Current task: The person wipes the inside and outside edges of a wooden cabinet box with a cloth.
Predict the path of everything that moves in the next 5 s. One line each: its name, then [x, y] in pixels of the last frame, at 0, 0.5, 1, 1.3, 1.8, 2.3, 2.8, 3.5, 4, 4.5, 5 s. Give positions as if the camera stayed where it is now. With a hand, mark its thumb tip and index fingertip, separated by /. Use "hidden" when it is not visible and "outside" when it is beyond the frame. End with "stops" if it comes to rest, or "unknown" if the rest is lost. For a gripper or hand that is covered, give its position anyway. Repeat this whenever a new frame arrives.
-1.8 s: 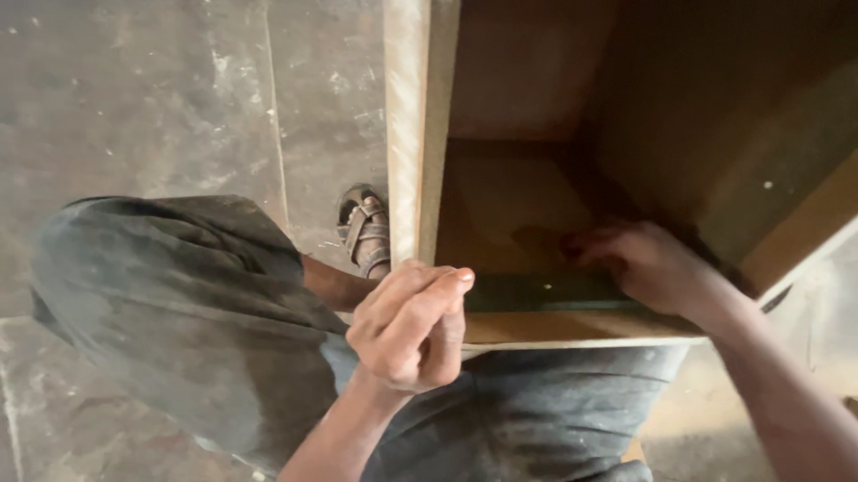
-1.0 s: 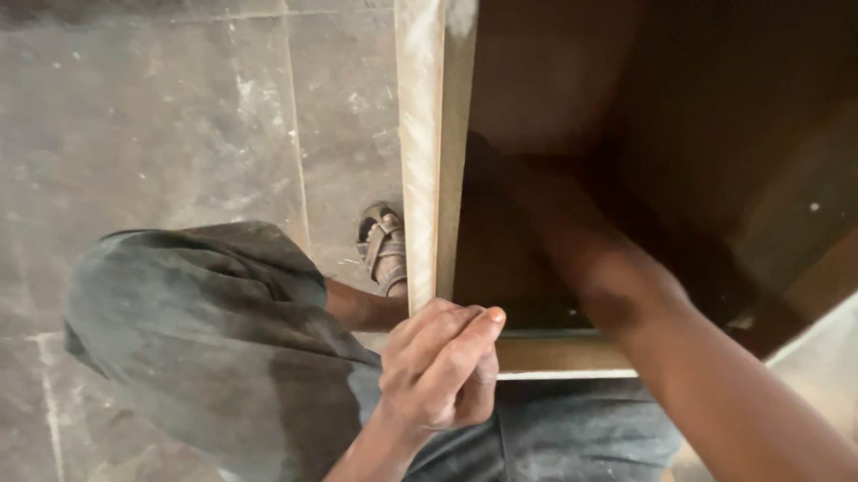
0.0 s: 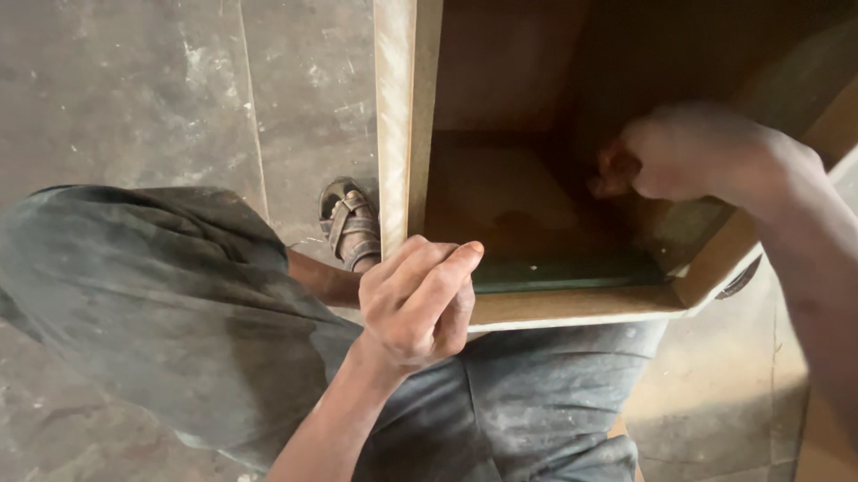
wooden cabinet box: [583, 134] [569, 126] [572, 122] [578, 120] [569, 117] [550, 117] [551, 109] [555, 106] [589, 121] [602, 130] [582, 144]
brown stained cloth: [610, 174] [592, 187] [527, 153] [513, 135] [548, 224] [478, 150] [492, 207] [449, 202] [567, 231] [567, 224] [606, 251]
left hand: [464, 260]/[473, 242] [461, 256]/[473, 237] [486, 268]/[493, 249] [495, 294]/[514, 266] [499, 289]/[513, 268] [497, 282]/[508, 270] [499, 281]/[508, 274] [496, 279]/[504, 273] [498, 297]/[515, 273] [515, 321]/[526, 305] [460, 342]/[471, 335]
right hand: [636, 186]/[615, 183] [628, 209]/[586, 200] [519, 161]/[522, 164] [518, 159]/[508, 154] [554, 240]/[521, 234] [480, 166]/[463, 162] [506, 215]/[471, 209] [452, 217]/[431, 203] [593, 249]/[541, 243] [580, 239]/[561, 199] [638, 269]/[634, 241]

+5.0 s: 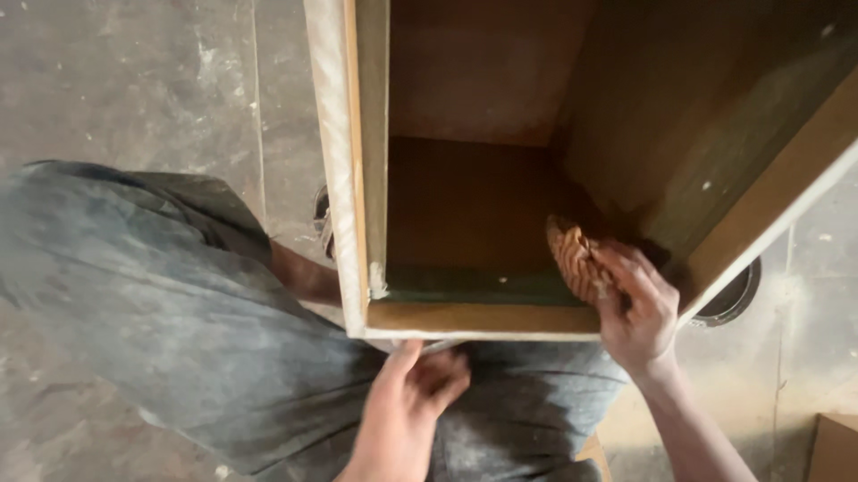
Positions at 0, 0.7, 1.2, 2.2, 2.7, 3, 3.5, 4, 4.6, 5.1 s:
wooden cabinet box: [550, 147] [562, 148] [582, 122] [620, 105] [623, 97] [615, 125] [646, 124] [634, 136] [621, 174] [601, 196]
brown stained cloth: [575, 258] [560, 245] [553, 257] [488, 225] [676, 272] [738, 280] hidden hidden hidden hidden
left hand: [416, 339]/[432, 335] [417, 294]/[395, 268] [414, 273]/[400, 248] [421, 132]/[386, 55] outside [444, 58]/outside [452, 173]/[391, 80] [432, 168]/[385, 72] [443, 181]/[379, 100] [436, 180]/[379, 113]
right hand: [608, 279]/[602, 249] [591, 275]/[581, 246] [575, 297]/[561, 267] [497, 264]/[501, 230] [720, 292]/[733, 244] [762, 272]/[772, 250] [655, 244]/[663, 226] [700, 265]/[699, 248] [683, 274]/[689, 263] [685, 300]/[683, 278]

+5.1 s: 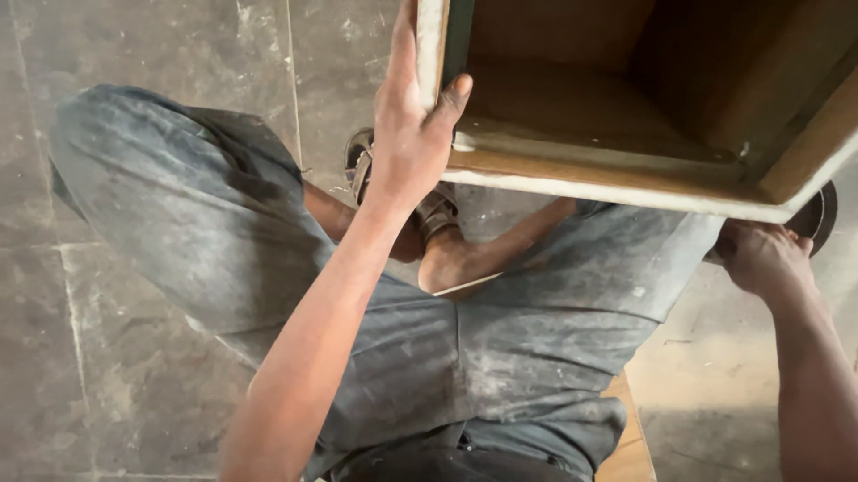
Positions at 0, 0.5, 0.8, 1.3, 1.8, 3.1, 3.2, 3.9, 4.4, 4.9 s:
wooden cabinet box: [630, 74] [627, 77] [621, 70] [604, 54] [605, 40] [554, 3] [556, 5] [548, 8] [566, 10] outside
brown stained cloth: hidden [728, 251] [758, 268] [747, 289] outside [640, 133] [634, 101] [630, 91] [584, 65] [566, 56]
left hand: [466, 79]/[413, 5] [470, 80]/[412, 7] [465, 98]/[408, 21] [454, 158]/[404, 67] [470, 132]/[406, 67] [450, 121]/[405, 61] [451, 122]/[405, 63] [452, 126]/[416, 79] [469, 159]/[477, 140] [436, 152]/[456, 128]
right hand: [729, 250]/[726, 229] [754, 276]/[728, 238] [753, 268]/[749, 252] [756, 273]/[767, 250] [833, 292]/[823, 272] [674, 127]/[639, 131] [686, 100]/[635, 95] [639, 104]/[634, 110] [560, 87]/[567, 89] [557, 69]/[563, 70]

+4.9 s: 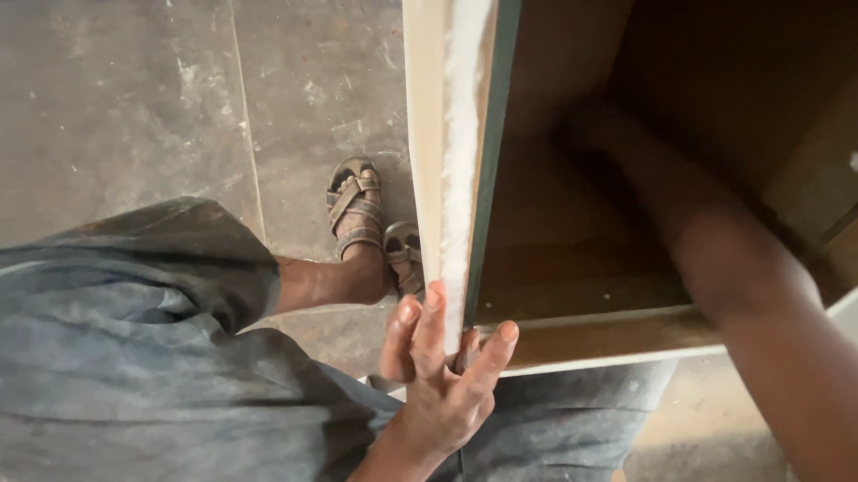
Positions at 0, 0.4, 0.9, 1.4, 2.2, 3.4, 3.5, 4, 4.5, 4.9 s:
wooden cabinet box: [623, 154] [617, 156] [618, 154] [618, 159] [623, 161] [666, 161] [652, 155] [615, 146] [622, 142] [637, 150]
brown stained cloth: [568, 130] [575, 103] [562, 134] hidden hidden [577, 195] [554, 159] [596, 242] [568, 234] [546, 227]
left hand: [472, 331]/[508, 324] [472, 339]/[508, 338] [467, 340]/[502, 334] [469, 347]/[500, 340] [469, 346]/[502, 338] [475, 347]/[504, 335] [477, 345]/[504, 332] [473, 336]/[504, 327] [486, 342]/[512, 341] [479, 346]/[510, 345]
right hand: [561, 146]/[563, 143] [560, 128]/[562, 124] [554, 147]/[553, 141] [498, 155]/[495, 149] [488, 168]/[481, 160] [567, 201]/[563, 198] [543, 169]/[537, 165] [601, 253]/[549, 238] [522, 153]/[486, 146] [564, 239]/[514, 239]

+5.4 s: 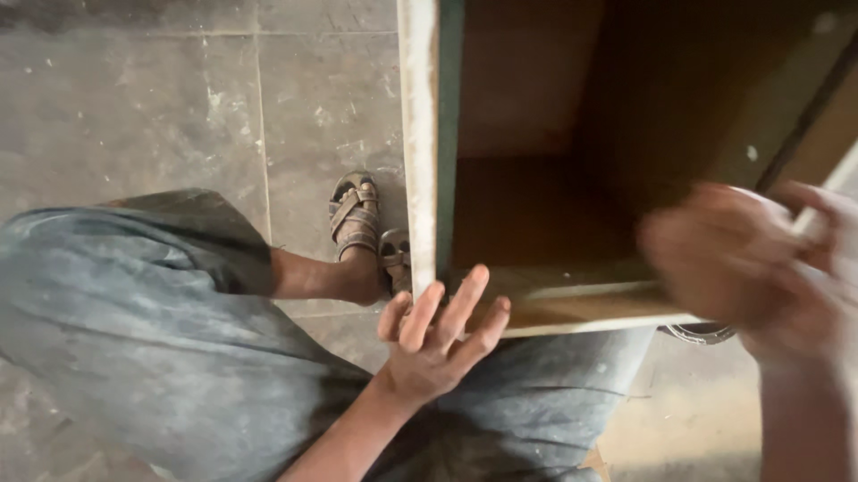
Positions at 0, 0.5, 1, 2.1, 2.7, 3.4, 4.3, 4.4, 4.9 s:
wooden cabinet box: [597, 147] [617, 157] [604, 163] [569, 167] [557, 172] [570, 166] [588, 99] [584, 105] [573, 129]
brown stained cloth: [697, 261] [724, 313] [695, 309] [703, 285] [692, 310] [714, 320] [760, 224] [592, 129] [529, 76]
left hand: [477, 299]/[499, 300] [491, 300]/[533, 260] [544, 267]/[543, 222] [547, 261]/[539, 226] [544, 260]/[535, 227] [546, 260]/[534, 230] [534, 265]/[520, 238] [528, 265]/[517, 240] [511, 281]/[501, 255]
right hand: [759, 262]/[762, 199] [718, 316]/[729, 282] [672, 280]/[668, 265] [680, 264]/[680, 259] [713, 326]/[679, 311] [722, 348]/[692, 310] [739, 260]/[754, 220] [616, 150]/[611, 124] [490, 110]/[502, 109]

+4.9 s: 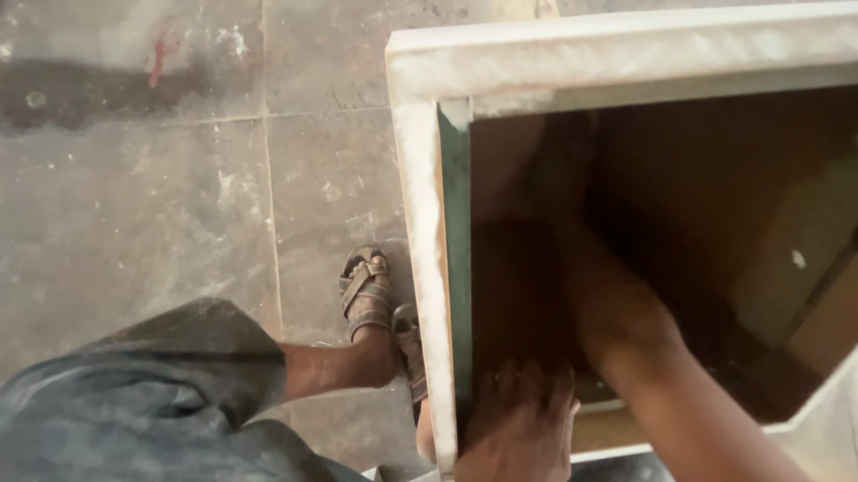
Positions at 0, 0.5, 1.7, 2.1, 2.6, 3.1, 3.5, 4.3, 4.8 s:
brown stained cloth: [560, 147] [562, 188] hidden [565, 131] [558, 159] [551, 185] [546, 205] [561, 200] hidden
left hand: [570, 403]/[555, 368] [565, 405]/[546, 378] [576, 417]/[560, 382] [568, 422]/[548, 393] [563, 420]/[552, 386] [562, 415]/[551, 382] [573, 410]/[559, 377] [572, 411]/[561, 379] [572, 409]/[554, 388]
right hand: [522, 183]/[534, 178] [524, 194]/[536, 189] [489, 168]/[492, 162] [491, 162]/[492, 156] [458, 217]/[455, 214] [467, 229]/[462, 226] [549, 192]/[548, 187] [543, 187]/[541, 182] [510, 222]/[512, 217]

